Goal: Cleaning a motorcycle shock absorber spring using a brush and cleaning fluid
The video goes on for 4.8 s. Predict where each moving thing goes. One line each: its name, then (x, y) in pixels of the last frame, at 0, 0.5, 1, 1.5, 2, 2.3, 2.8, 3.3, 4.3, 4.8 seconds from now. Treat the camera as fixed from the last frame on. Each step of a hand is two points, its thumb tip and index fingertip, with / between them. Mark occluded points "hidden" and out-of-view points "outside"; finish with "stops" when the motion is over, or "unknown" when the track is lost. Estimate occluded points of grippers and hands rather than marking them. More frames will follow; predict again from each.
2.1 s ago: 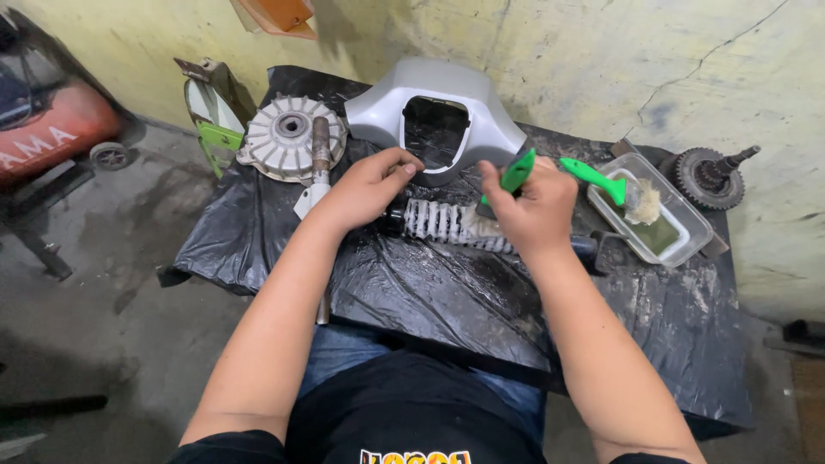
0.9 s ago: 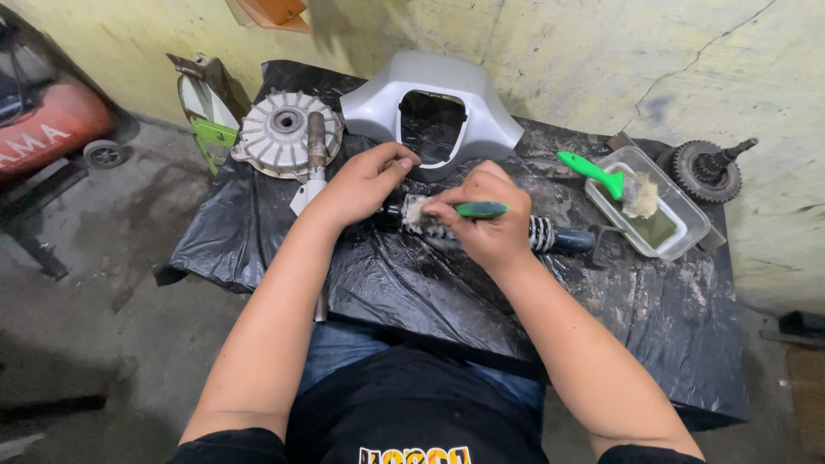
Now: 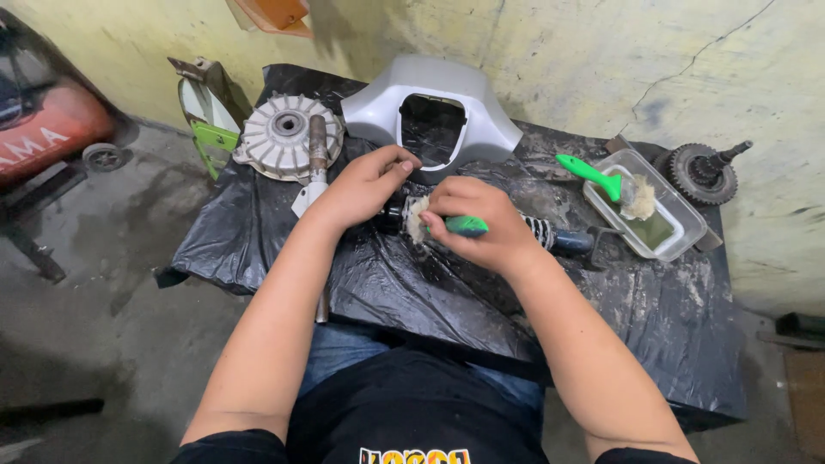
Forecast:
green-handled paintbrush: (446, 223) (433, 243) (501, 189) (508, 188) (517, 191) (544, 184) (492, 196) (529, 183) (495, 192) (466, 206)
right hand: (424, 216)/(429, 226) (410, 244)/(425, 246) (491, 171)/(510, 192) (493, 169)/(515, 196) (501, 181)/(520, 198) (525, 169)/(550, 188) (466, 185)/(473, 198) (512, 171)/(533, 191) (476, 184)/(494, 193) (448, 200)/(450, 207)

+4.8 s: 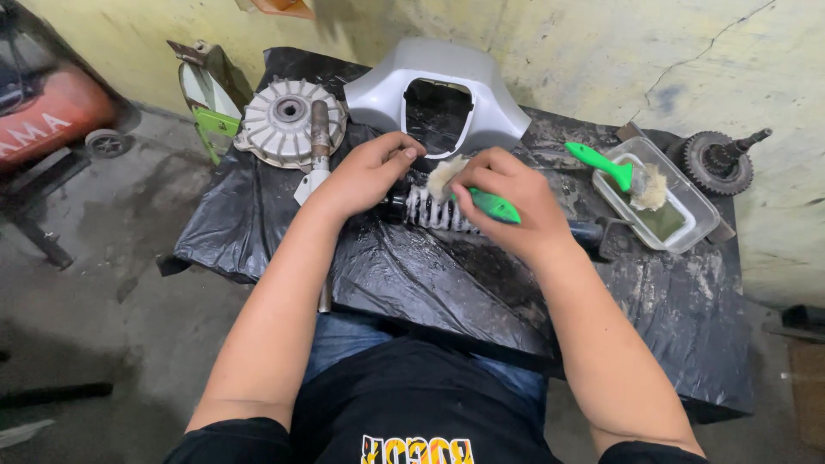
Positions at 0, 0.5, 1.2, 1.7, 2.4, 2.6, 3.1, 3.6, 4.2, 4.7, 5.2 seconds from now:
green-handled paintbrush: (473, 195) (447, 221) (441, 235) (442, 236) (479, 192) (479, 194) (480, 196) (495, 201) (501, 191) (532, 171) (541, 181)
right hand: (455, 189)/(456, 196) (428, 214)/(433, 214) (420, 225)/(432, 233) (421, 227)/(435, 235) (471, 175)/(485, 193) (465, 177)/(477, 195) (465, 175)/(475, 195) (477, 177)/(483, 207) (492, 171)/(501, 194) (516, 157)/(521, 168) (524, 159)/(530, 180)

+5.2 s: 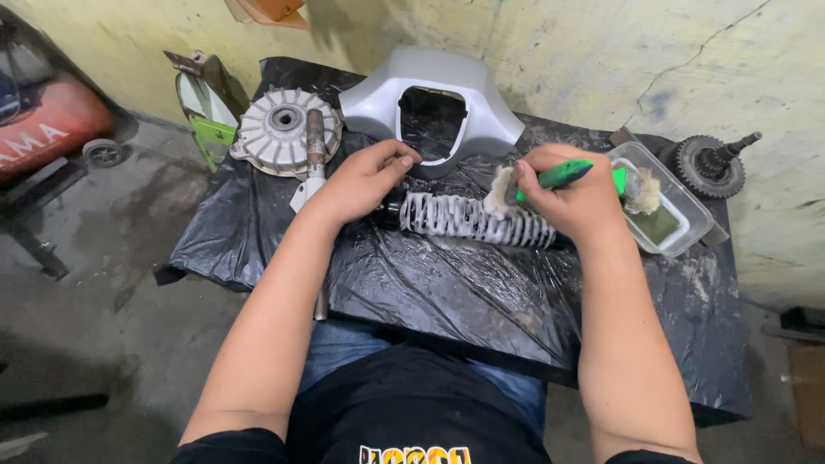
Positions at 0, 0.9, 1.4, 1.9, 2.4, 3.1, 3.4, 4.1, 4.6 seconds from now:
green-handled paintbrush: (534, 187) (560, 187) (570, 192) (566, 188) (545, 185) (538, 191) (528, 188) (511, 197) (500, 199)
right hand: (517, 166)/(523, 186) (540, 158)/(537, 195) (550, 160)/(550, 204) (551, 159)/(552, 198) (537, 155)/(537, 187) (527, 162)/(523, 196) (510, 166)/(519, 189) (495, 173)/(497, 197) (481, 184)/(481, 196)

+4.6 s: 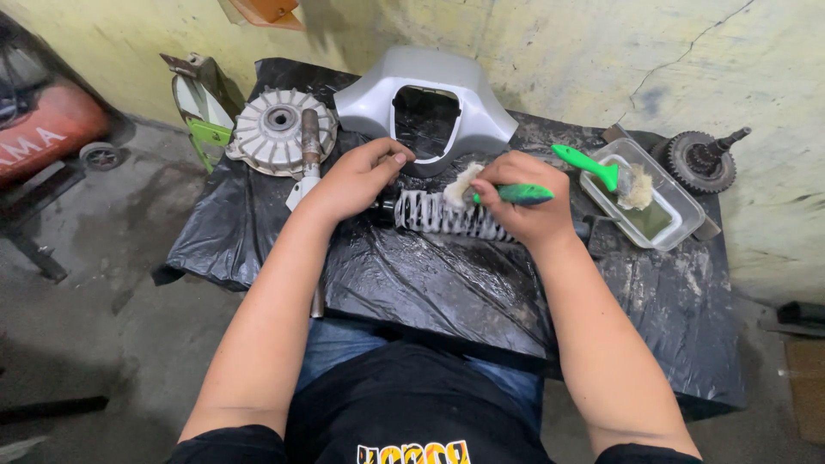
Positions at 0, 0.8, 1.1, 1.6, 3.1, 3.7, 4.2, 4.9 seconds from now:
green-handled paintbrush: (492, 195) (473, 199) (465, 218) (447, 227) (450, 209) (436, 238) (457, 213) (490, 207)
right hand: (474, 179)/(475, 191) (457, 181)/(458, 193) (444, 202)/(445, 216) (427, 217)/(428, 223) (431, 203)/(433, 206) (416, 231)/(421, 238) (444, 199)/(449, 210) (477, 184)/(490, 215)

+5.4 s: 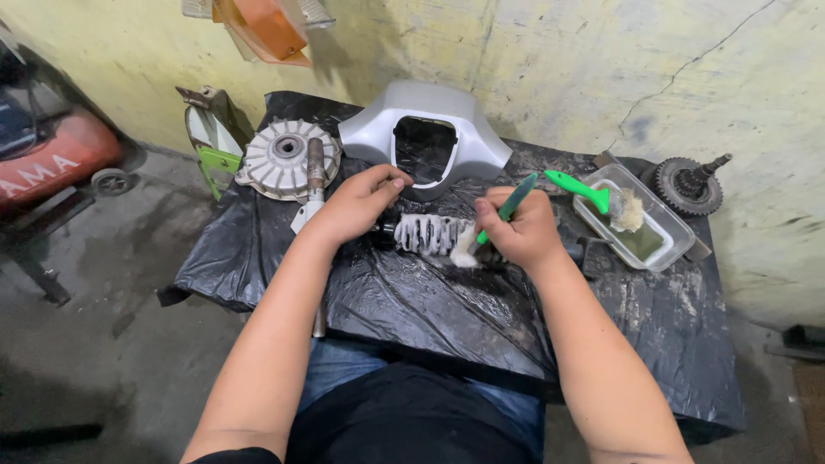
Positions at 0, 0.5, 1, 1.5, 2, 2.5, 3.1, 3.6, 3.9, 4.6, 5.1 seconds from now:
green-handled paintbrush: (491, 226) (513, 213) (521, 209) (497, 221) (495, 214) (485, 219) (482, 216) (478, 223) (489, 215) (495, 217) (512, 205)
right hand: (476, 203)/(481, 233) (501, 186)/(502, 220) (513, 182)/(508, 216) (483, 197)/(494, 222) (482, 195)/(488, 214) (475, 197)/(482, 220) (473, 192)/(484, 220) (464, 203)/(470, 228) (476, 199)/(489, 213) (484, 195)/(494, 216) (504, 181)/(512, 212)

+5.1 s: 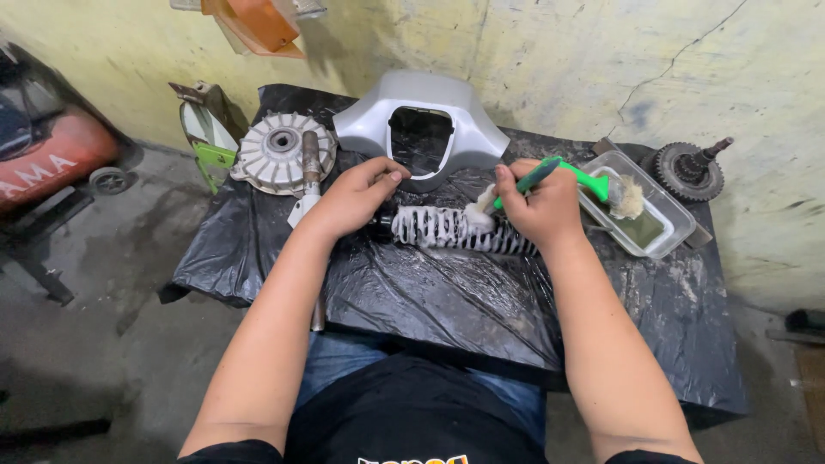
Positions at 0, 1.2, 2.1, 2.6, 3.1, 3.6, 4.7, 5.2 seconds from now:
green-handled paintbrush: (509, 195) (506, 205) (520, 190) (484, 210) (484, 202) (492, 210) (485, 218) (484, 220)
right hand: (500, 170)/(509, 202) (490, 179)/(489, 215) (520, 163)/(527, 186) (468, 189)/(469, 208) (457, 204)/(480, 202) (477, 189)/(473, 209) (471, 196)/(488, 225) (472, 199)/(488, 227)

